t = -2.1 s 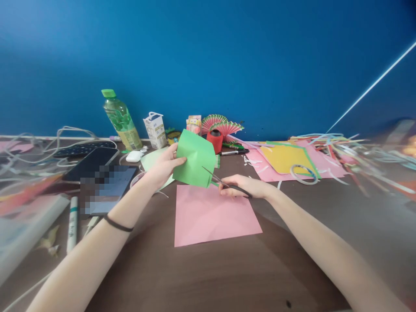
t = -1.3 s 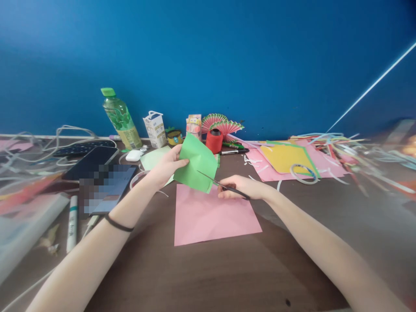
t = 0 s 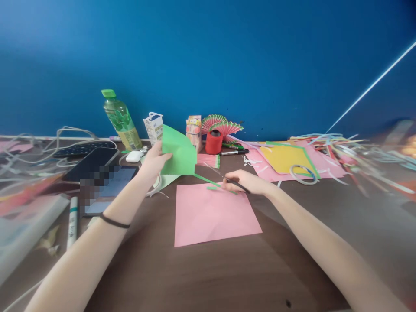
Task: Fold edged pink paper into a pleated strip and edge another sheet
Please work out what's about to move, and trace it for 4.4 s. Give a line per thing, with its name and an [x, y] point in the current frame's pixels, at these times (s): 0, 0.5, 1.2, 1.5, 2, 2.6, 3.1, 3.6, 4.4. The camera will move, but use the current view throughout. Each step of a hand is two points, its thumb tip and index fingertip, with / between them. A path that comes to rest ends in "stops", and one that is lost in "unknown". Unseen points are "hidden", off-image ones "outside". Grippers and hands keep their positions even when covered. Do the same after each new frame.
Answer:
green paper sheet: [179, 153] [178, 171] [176, 168] stops
black scissors: [228, 179] [240, 168] [242, 164] [242, 166] [249, 174] stops
long green paper strip: [209, 181] [209, 181] [209, 181] [209, 181] [209, 181] [217, 178] [222, 180] [216, 193] [216, 191]
short green paper strip: [213, 189] [213, 189] [218, 193] [220, 196] [219, 196] [214, 200] [211, 192] [207, 193] [197, 197]
left hand: [174, 154]/[173, 143] [182, 161]/[190, 156] [215, 200]/[217, 192] [215, 201]/[216, 200] [213, 202]/[215, 198] [210, 211]/[213, 195] [209, 208]/[208, 192] [209, 209]/[207, 193] [197, 208]/[192, 193]
right hand: [223, 189]/[229, 190] [236, 178]/[238, 167] [247, 171]/[242, 161] [244, 168]/[242, 164] [225, 175]/[226, 176] [222, 178]/[221, 178] [225, 179]/[213, 182] [214, 195]/[213, 192] [219, 187]/[215, 185]

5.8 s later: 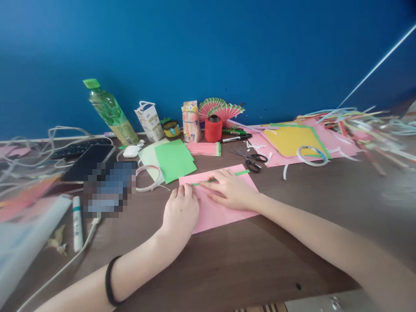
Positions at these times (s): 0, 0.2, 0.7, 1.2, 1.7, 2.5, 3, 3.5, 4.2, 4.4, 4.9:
long green paper strip: [220, 179] [220, 178] [220, 179] [220, 179] [221, 179] [221, 180] [222, 178] [223, 178] [227, 175] stops
white tape roll: [147, 178] [147, 178] [147, 178] [147, 178] [147, 178] [147, 178] [155, 175] [158, 173] [189, 164] [195, 164] [209, 162]
left hand: [192, 198]/[192, 192] [190, 198]/[192, 192] [190, 198]/[191, 196] [189, 197]/[190, 198] [189, 196]/[191, 194] [184, 193]/[189, 188] [160, 180]/[155, 180] [158, 173]/[156, 176] [192, 170]/[189, 175] [201, 172]/[199, 174] [213, 162]/[211, 163]
right hand: [211, 195]/[200, 186] [210, 196]/[200, 186] [210, 196]/[198, 185] [210, 196]/[198, 184] [211, 196]/[198, 185] [211, 197]/[197, 180] [211, 196]/[198, 176] [211, 196]/[199, 178] [216, 179]/[210, 177] [217, 180]/[201, 171] [256, 138]/[248, 137]

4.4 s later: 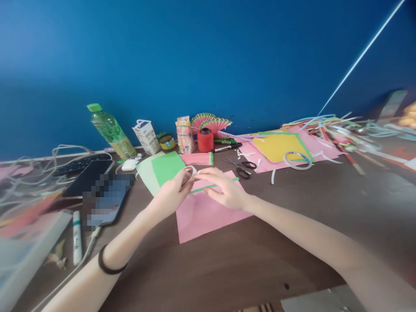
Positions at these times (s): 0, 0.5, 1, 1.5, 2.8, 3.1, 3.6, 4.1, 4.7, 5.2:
white tape roll: [188, 175] [200, 172] [201, 170] [201, 172] [201, 180] [198, 179] [198, 178] [197, 177] [195, 174] [184, 167]
left hand: [193, 182]/[192, 184] [202, 173]/[202, 173] [207, 181]/[210, 169] [213, 183]/[216, 179] [205, 183]/[205, 194] [200, 179]/[204, 188] [200, 175]/[208, 183] [199, 177]/[209, 182] [199, 175]/[202, 183] [186, 167]/[186, 176]
right hand: [207, 189]/[192, 181] [244, 148]/[237, 147] [244, 146]/[237, 146] [215, 166]/[205, 164] [214, 173]/[218, 175] [215, 172]/[219, 173] [216, 173]/[218, 174] [213, 175]/[218, 175] [214, 175]/[218, 176] [212, 171]/[219, 173]

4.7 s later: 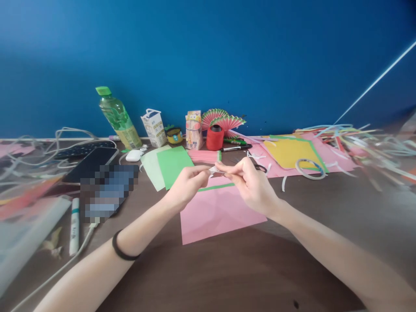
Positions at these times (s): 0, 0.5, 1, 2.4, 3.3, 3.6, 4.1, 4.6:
white tape roll: [207, 172] [195, 163] hidden hidden [164, 176] stops
short white tape piece: [214, 170] [217, 174] [211, 182] [196, 169] [197, 173] stops
left hand: [210, 173]/[213, 182] [196, 163]/[195, 173] unknown
right hand: [228, 175]/[232, 177] [228, 171]/[234, 173] [220, 176]/[223, 177] [199, 177]/[202, 181] [202, 174]/[207, 180] stops

